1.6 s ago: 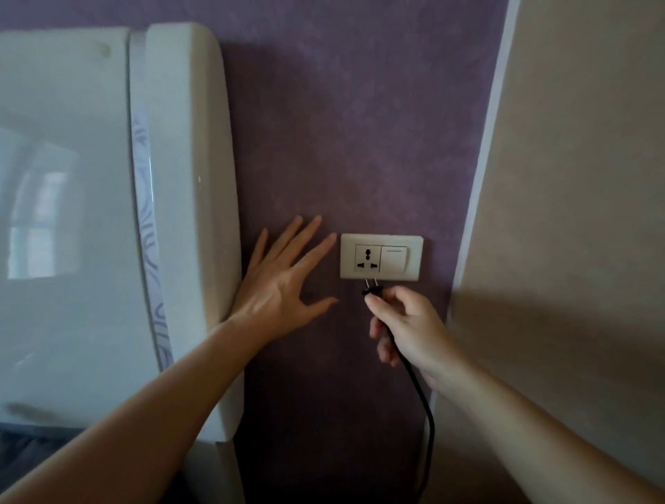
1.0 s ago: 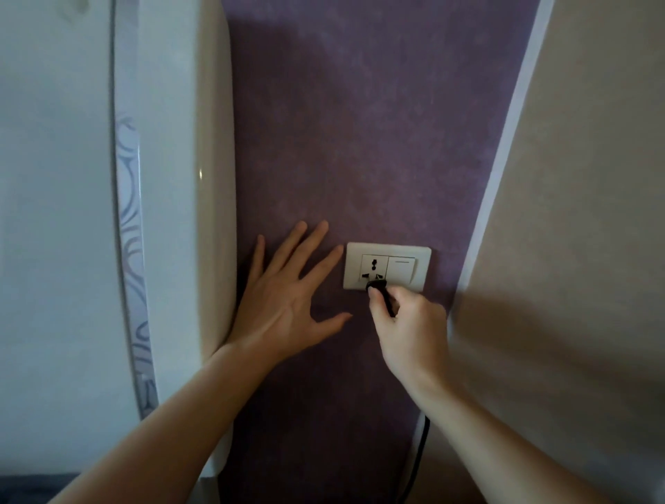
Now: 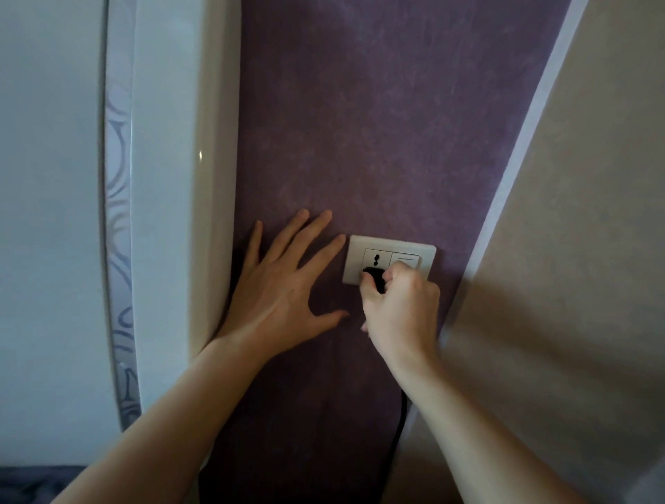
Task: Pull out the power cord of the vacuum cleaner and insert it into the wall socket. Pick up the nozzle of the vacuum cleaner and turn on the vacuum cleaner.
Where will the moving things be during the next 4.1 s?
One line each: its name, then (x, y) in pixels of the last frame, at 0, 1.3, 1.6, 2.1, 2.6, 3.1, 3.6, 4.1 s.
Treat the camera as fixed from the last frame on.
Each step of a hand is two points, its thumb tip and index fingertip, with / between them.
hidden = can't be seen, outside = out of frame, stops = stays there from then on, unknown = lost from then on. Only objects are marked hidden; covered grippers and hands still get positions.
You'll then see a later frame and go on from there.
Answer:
left hand: (344, 311)/(338, 232) (342, 319)/(343, 229) (400, 317)/(398, 232) (618, 172)/(581, 144) outside outside outside outside
right hand: (365, 270)/(379, 291) (373, 278)/(390, 296) (416, 295)/(417, 279) outside/(656, 177) unknown

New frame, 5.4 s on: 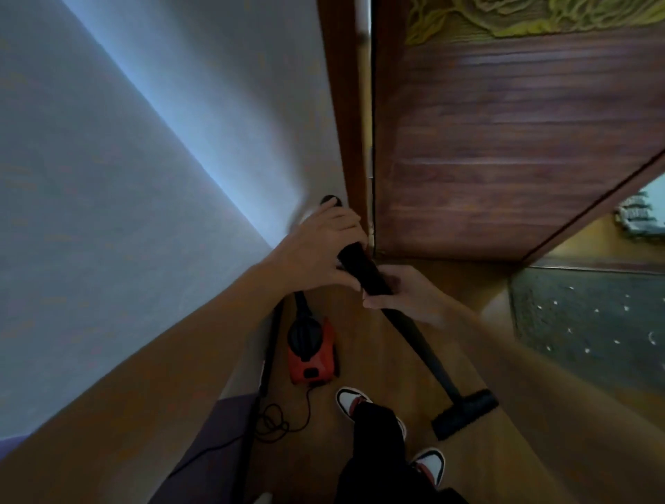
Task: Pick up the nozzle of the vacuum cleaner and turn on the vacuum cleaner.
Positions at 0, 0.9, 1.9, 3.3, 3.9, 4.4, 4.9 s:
black vacuum wand with floor nozzle: (410, 333) (563, 363) (549, 382) (490, 395) (453, 397) (449, 397) (445, 395)
left hand: (369, 287)/(362, 251) (437, 377)/(429, 381) (470, 452)/(467, 444) (411, 411)/(412, 413) (326, 414)/(329, 392) (313, 411)/(328, 390) (306, 418)/(322, 394)
right hand: (364, 304)/(366, 295) (440, 381)/(430, 356) (495, 392)/(506, 397) (444, 424)/(460, 422) (400, 422)/(413, 420) (392, 426)/(405, 425) (388, 424)/(400, 422)

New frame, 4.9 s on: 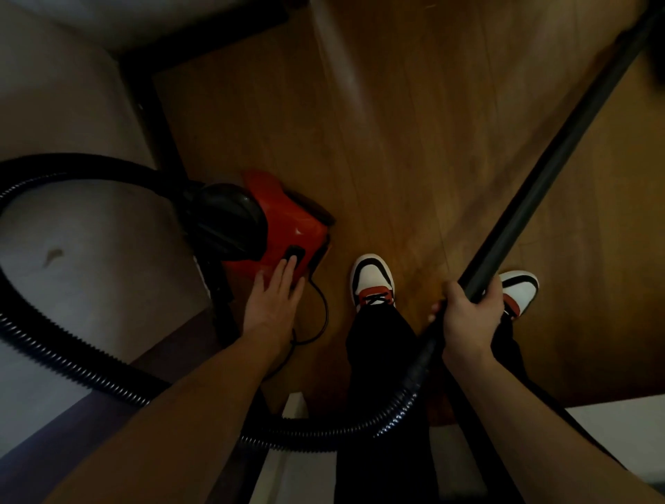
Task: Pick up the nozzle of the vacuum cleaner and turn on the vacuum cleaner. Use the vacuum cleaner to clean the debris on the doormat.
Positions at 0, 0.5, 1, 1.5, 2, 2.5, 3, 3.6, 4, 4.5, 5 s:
black vacuum wand with floor nozzle: (540, 179) (507, 191) (498, 197) (503, 191) (577, 155) outside outside outside outside outside (636, 60)
red and black vacuum canister: (266, 229) (266, 229) (266, 229) (266, 229) (266, 229) (266, 229) (266, 229) (266, 229) (286, 244) (281, 251) (275, 250)
left hand: (292, 321)/(304, 272) (293, 316)/(304, 265) (297, 316)/(307, 267) (307, 318)/(312, 262) (495, 256)/(490, 261) (612, 251)/(583, 238) outside outside outside outside/(658, 238) (550, 215)/(544, 213)
right hand: (449, 282)/(470, 267) (422, 294)/(443, 280) (417, 294)/(437, 278) (417, 294)/(436, 279) (478, 260)/(471, 262) (574, 158)/(614, 143) (633, 172)/outside outside outside (631, 168)/outside (529, 141)/(566, 120)

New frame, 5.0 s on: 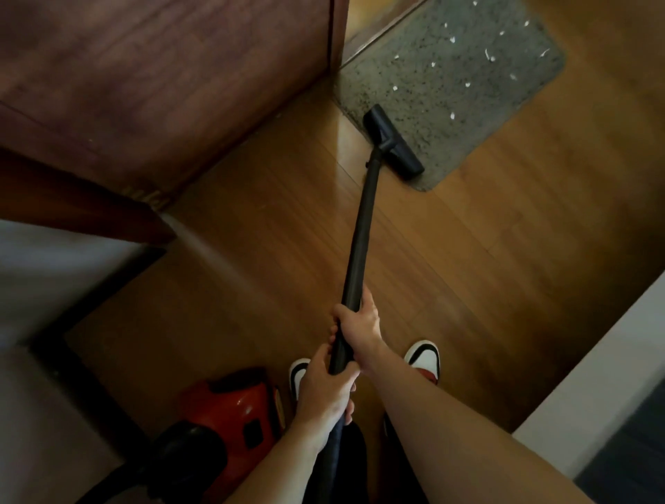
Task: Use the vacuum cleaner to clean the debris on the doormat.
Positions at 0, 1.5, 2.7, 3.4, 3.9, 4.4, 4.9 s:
black vacuum wand with floor nozzle: (359, 255) (422, 146) (416, 224) (492, 179) (469, 195) (420, 214) (419, 159)
red and black vacuum canister: (218, 436) (243, 412) stops
left hand: (357, 366)/(354, 364) (451, 222)/(448, 220) (435, 312)/(429, 313) (511, 244)/(505, 249) (483, 275)/(480, 280) (438, 305)/(436, 307) (452, 237)/(451, 240)
right hand: (334, 311)/(353, 282) (409, 197)/(413, 177) (395, 269)/(404, 247) (467, 212)/(471, 201) (442, 236)/(448, 224) (398, 264)/(409, 241) (404, 210)/(410, 190)

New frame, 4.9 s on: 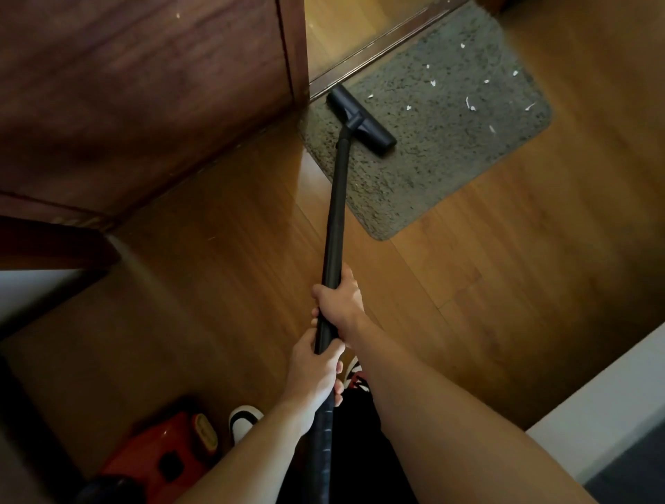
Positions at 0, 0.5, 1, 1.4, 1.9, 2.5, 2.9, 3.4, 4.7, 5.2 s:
black vacuum wand with floor nozzle: (334, 241) (360, 198) (367, 192) (334, 235) (299, 280) (330, 253) (382, 206) (421, 164) (359, 231) (390, 158)
red and black vacuum canister: (154, 461) (154, 461) (154, 461) (154, 461) (154, 461) (154, 461) (154, 461) (154, 461) (183, 432) (199, 391)
left hand: (344, 338)/(344, 340) (376, 283)/(377, 288) (383, 267)/(382, 271) (340, 317)/(339, 324) (285, 375)/(286, 376) (316, 353)/(315, 355) (379, 300)/(379, 305) (427, 247)/(426, 257) (354, 325)/(358, 326) (392, 245)/(392, 254)
right hand: (315, 290)/(330, 264) (341, 245)/(353, 221) (348, 231)/(359, 212) (314, 272)/(328, 254) (275, 318)/(295, 294) (306, 297)/(327, 271) (358, 252)/(371, 233) (398, 209)/(406, 197) (338, 271)/(352, 252) (365, 207)/(377, 193)

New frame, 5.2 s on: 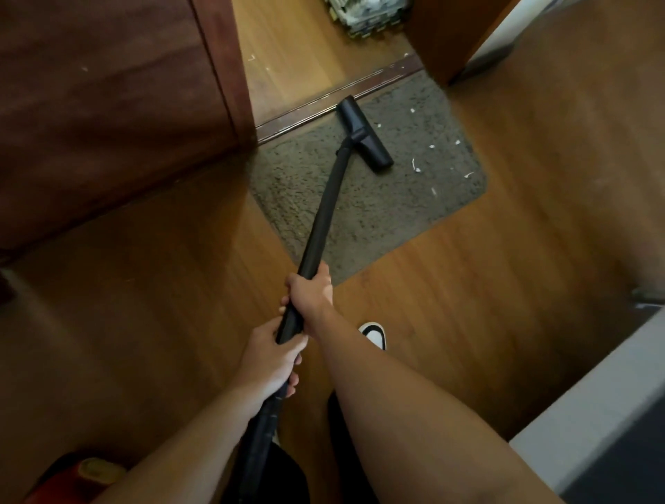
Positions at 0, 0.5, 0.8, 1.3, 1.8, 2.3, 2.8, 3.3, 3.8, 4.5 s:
black vacuum wand with floor nozzle: (317, 237) (366, 196) (383, 183) (373, 201) (315, 258) (305, 310) (330, 293) (378, 251) (386, 247) (343, 301)
red and black vacuum canister: (73, 482) (73, 482) (73, 482) (73, 482) (74, 496) outside (92, 463) stops
left hand: (306, 335)/(305, 344) (360, 279)/(359, 286) (382, 261)/(381, 268) (371, 278)/(371, 282) (310, 350)/(311, 356) (279, 417)/(280, 424) (302, 388)/(301, 394) (358, 343)/(358, 344) (364, 337)/(365, 338) (303, 419)/(308, 405)
right hand: (289, 281)/(306, 264) (339, 237)/(350, 226) (358, 223)/(367, 212) (352, 234)/(360, 225) (292, 296)/(306, 280) (275, 349)/(294, 328) (298, 330)/(309, 321) (344, 292)/(355, 288) (355, 284)/(367, 278) (301, 351)/(318, 340)

